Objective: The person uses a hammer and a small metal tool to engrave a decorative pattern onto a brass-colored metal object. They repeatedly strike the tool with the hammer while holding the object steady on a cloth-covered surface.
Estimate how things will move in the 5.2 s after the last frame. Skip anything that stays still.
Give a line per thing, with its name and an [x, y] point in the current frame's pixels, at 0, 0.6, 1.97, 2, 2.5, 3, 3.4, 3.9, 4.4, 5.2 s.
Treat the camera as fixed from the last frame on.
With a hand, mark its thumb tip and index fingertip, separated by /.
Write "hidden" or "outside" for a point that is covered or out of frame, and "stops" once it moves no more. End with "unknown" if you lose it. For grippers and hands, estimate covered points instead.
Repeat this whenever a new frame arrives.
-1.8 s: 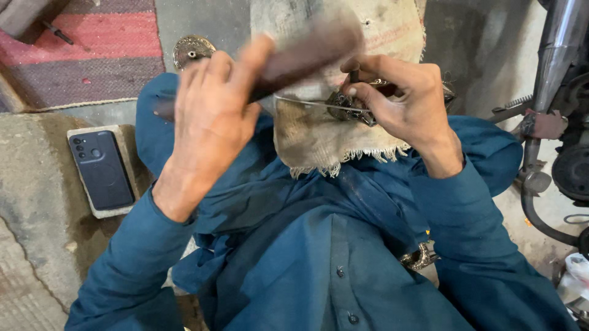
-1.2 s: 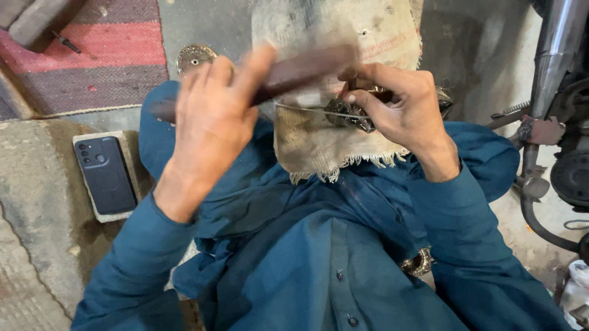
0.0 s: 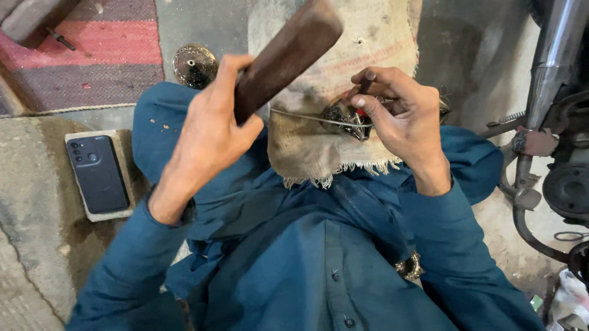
dark wooden mallet stick: [267, 74] [257, 71] [273, 46] [264, 64] [256, 56] [261, 62] [286, 37] [275, 43] [297, 37] [299, 29]
left hand: [255, 116]/[247, 61] [236, 98]/[262, 35] [241, 83]/[273, 26] [238, 82]/[274, 29] [233, 56]/[279, 8] [241, 101]/[256, 30] [255, 76]/[283, 0] [238, 75]/[277, 1] [257, 73]/[290, 5] [259, 63]/outside
right hand: [358, 97]/[361, 78] [358, 90]/[364, 72] [352, 95]/[353, 73] [351, 95]/[352, 73] [353, 94]/[356, 77] [367, 92]/[372, 70] [357, 98]/[363, 82] [359, 96]/[373, 73] [355, 96]/[362, 76] [355, 96]/[361, 75]

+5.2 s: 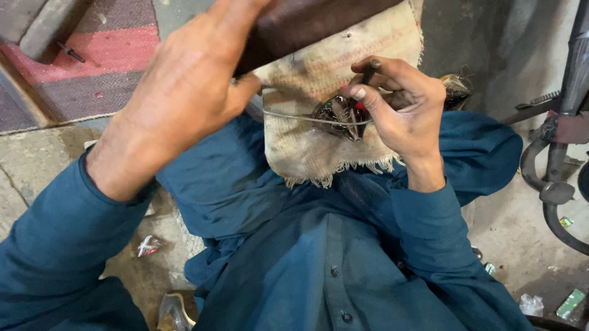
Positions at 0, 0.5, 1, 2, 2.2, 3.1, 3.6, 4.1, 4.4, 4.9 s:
dark wooden mallet stick: [276, 31] [251, 41] [255, 144] [250, 229] [250, 229] [250, 229] [250, 229] [250, 229] [271, 210] [231, 230]
small metal chisel with red band: [365, 81] [363, 78] [450, 61] [411, 59] [410, 56] [416, 65] [416, 69] [446, 84] [404, 106] [369, 94]
left hand: [249, 65]/outside [228, 34]/outside [229, 179]/[246, 132] [439, 223]/[524, 199] [454, 184]/[534, 151] [488, 111]/[543, 77] [442, 146]/[480, 124] [265, 279]/[270, 271] [254, 235]/[258, 205] [198, 259]/[224, 207]
right hand: [357, 88]/[363, 64] [354, 87]/[357, 65] [456, 57]/[459, 45] [412, 48]/[418, 37] [410, 46]/[416, 35] [415, 47]/[421, 35] [417, 49]/[424, 38] [448, 71]/[456, 62] [402, 106]/[409, 94] [360, 101]/[365, 78]

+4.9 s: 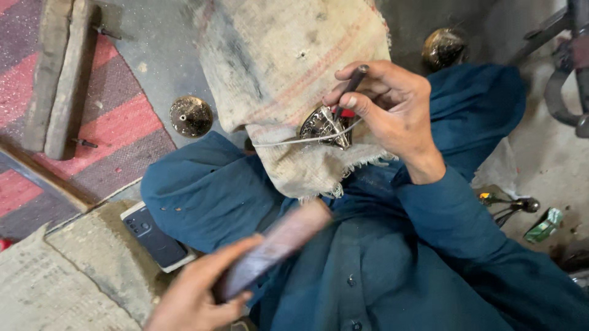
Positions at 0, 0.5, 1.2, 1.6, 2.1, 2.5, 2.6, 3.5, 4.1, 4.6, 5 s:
dark wooden mallet stick: [265, 256] [234, 98] [241, 65] [250, 59] [240, 66] [226, 66] [240, 38] [246, 208] [287, 230] stops
small metal chisel with red band: [351, 88] [338, 95] [332, 96] [329, 95] [326, 96] [321, 97] [321, 97] [378, 92] [359, 125] [369, 138] [348, 120]
engraved brass cone: [326, 129] [326, 129] [326, 129] [326, 129] [326, 129] [326, 129] [326, 129] [326, 129] [333, 119] [288, 121] [280, 143]
thin pale string loop: [318, 139] [318, 139] [318, 139] [318, 139] [318, 139] [318, 139] [318, 139] [318, 139] [331, 134] [348, 148] [335, 140]
left hand: [244, 291]/[251, 237] [212, 141]/[203, 88] [207, 107]/[224, 18] [199, 98]/[237, 30] [207, 99]/[233, 24] [194, 94]/[232, 27] [200, 103]/[231, 25] [231, 238]/[247, 191] [292, 128]/[291, 104] [242, 131]/[247, 122] [231, 164]/[239, 148]
right hand: [344, 99]/[342, 74] [336, 104]/[335, 80] [329, 105]/[327, 83] [326, 106]/[324, 85] [323, 107]/[321, 87] [321, 108]/[320, 95] [320, 109]/[317, 90] [367, 86]/[368, 83] [345, 122]/[348, 108] [352, 121]/[353, 125] [334, 106]/[342, 112]

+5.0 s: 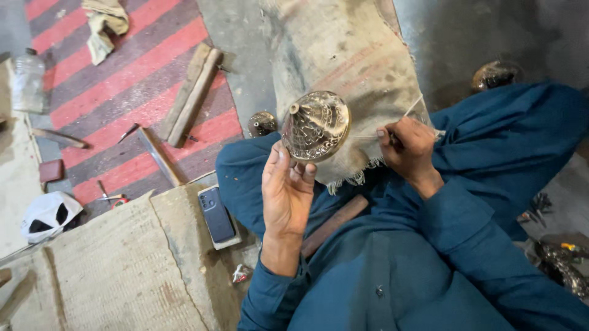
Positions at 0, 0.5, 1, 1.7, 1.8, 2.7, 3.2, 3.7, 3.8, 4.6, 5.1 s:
small metal chisel with red band: [393, 140] [395, 137] [400, 153] hidden hidden hidden outside hidden hidden hidden hidden
engraved brass cone: [315, 125] [293, 127] [270, 128] [262, 132] [263, 136] [263, 130] [273, 137] stops
engraved brass cone: [495, 77] [495, 77] [495, 77] [500, 86] [498, 85] [502, 77] [536, 76] [442, 86] [433, 82] [380, 88] [388, 103]
thin pale string loop: [366, 138] [361, 132] [362, 124] [362, 124] [362, 124] [362, 124] [362, 124] [362, 124] [360, 122] [366, 148] [376, 143]
left hand: [281, 150]/[289, 141] [271, 160]/[272, 153] [263, 162]/[258, 159] [246, 121]/[249, 118] [249, 124]/[252, 121] [275, 124]/[252, 106] [282, 133]/[268, 114] [320, 141]/[320, 127] [340, 142]/[342, 124] [366, 165]/[358, 153] [377, 165]/[375, 150]
right hand: [380, 127]/[387, 132] [380, 121]/[389, 129] [382, 139]/[398, 149] [504, 72]/[527, 70] [483, 80]/[517, 66] [497, 52]/[533, 68] [586, 50]/[559, 44] [477, 90]/[469, 52] [467, 82]/[459, 46] [390, 104]/[413, 48] [395, 125]/[423, 67]

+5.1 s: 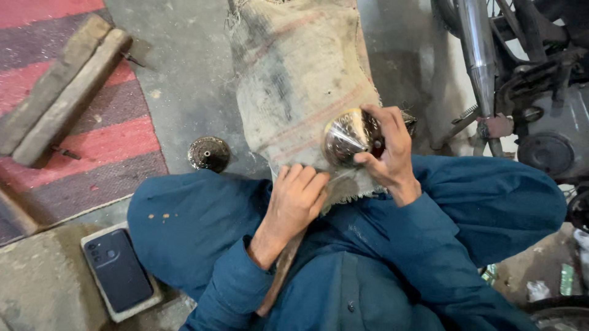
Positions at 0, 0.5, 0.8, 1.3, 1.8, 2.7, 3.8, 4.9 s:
small metal chisel with red band: hidden hidden hidden hidden hidden hidden [363, 79] [372, 38]
engraved brass cone: [352, 138] [330, 27] [307, 27] [314, 29] [318, 63] [305, 56] [289, 55] [298, 55]
thin pale string loop: [339, 175] [354, 172] [347, 163] [332, 131] [317, 96] [316, 99] [308, 72] [294, 52]
left hand: [325, 193]/[326, 178] [326, 193]/[329, 179] [315, 183]/[317, 171] [298, 127]/[298, 116] [283, 83]/[267, 78] [291, 40]/[270, 19] [271, 41]/[253, 16] [215, 70]/[204, 64]
right hand: [355, 158]/[369, 108] outside outside outside [286, 34]/[277, 32] [337, 83]/[335, 79] [351, 81]/[358, 65] [362, 33]/[361, 28]

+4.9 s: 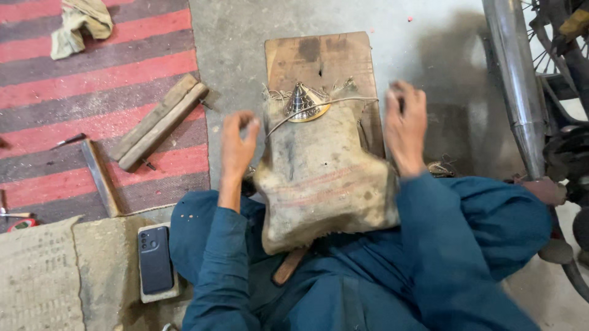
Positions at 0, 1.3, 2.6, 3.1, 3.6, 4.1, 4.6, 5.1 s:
dark wooden mallet stick: [290, 264] [290, 264] [290, 264] [274, 260] [257, 257] [208, 182] [229, 81] [226, 80]
small metal chisel with red band: [397, 93] [331, 117] [338, 118] [354, 92] [318, 93] [322, 110] stops
thin pale string loop: [324, 103] [309, 119] [304, 122] stops
left hand: [261, 115]/[255, 110] [285, 148]/[285, 138] [243, 192]/[246, 188] [303, 248]/[301, 230] [255, 268]/[244, 255] [227, 225]/[208, 197] [237, 144]/[233, 92] [238, 116]/[262, 64]
right hand: [385, 89]/[387, 85] [324, 111]/[322, 103] [331, 111]/[332, 107] [348, 94]/[345, 85] [316, 96]/[316, 78] [319, 114]/[321, 98] [320, 114]/[327, 99] [321, 113]/[326, 100]

